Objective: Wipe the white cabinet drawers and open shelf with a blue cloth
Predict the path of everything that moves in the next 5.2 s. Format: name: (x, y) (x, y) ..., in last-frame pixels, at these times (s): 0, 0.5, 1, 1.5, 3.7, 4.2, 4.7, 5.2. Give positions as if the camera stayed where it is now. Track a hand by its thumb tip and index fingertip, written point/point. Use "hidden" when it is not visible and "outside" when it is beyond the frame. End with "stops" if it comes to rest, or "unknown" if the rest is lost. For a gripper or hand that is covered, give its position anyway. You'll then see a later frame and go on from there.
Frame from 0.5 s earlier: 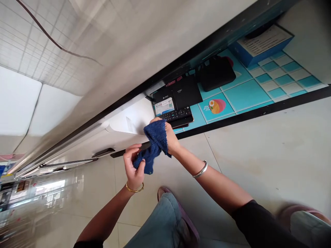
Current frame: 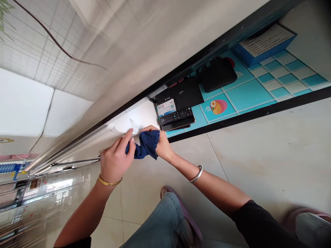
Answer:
blue cloth: (146, 144) (181, 151) (176, 147) (169, 149) (146, 143) (148, 147) (150, 136) (148, 133)
slim black remote control: (153, 153) (160, 159) (160, 141) hidden hidden hidden hidden hidden
left hand: (132, 141)/(134, 131) (167, 160)/(167, 150) (149, 149)/(150, 151) (147, 151)/(143, 139) unknown
right hand: (142, 138)/(141, 135) (169, 145)/(168, 137) (177, 142)/(172, 133) unknown

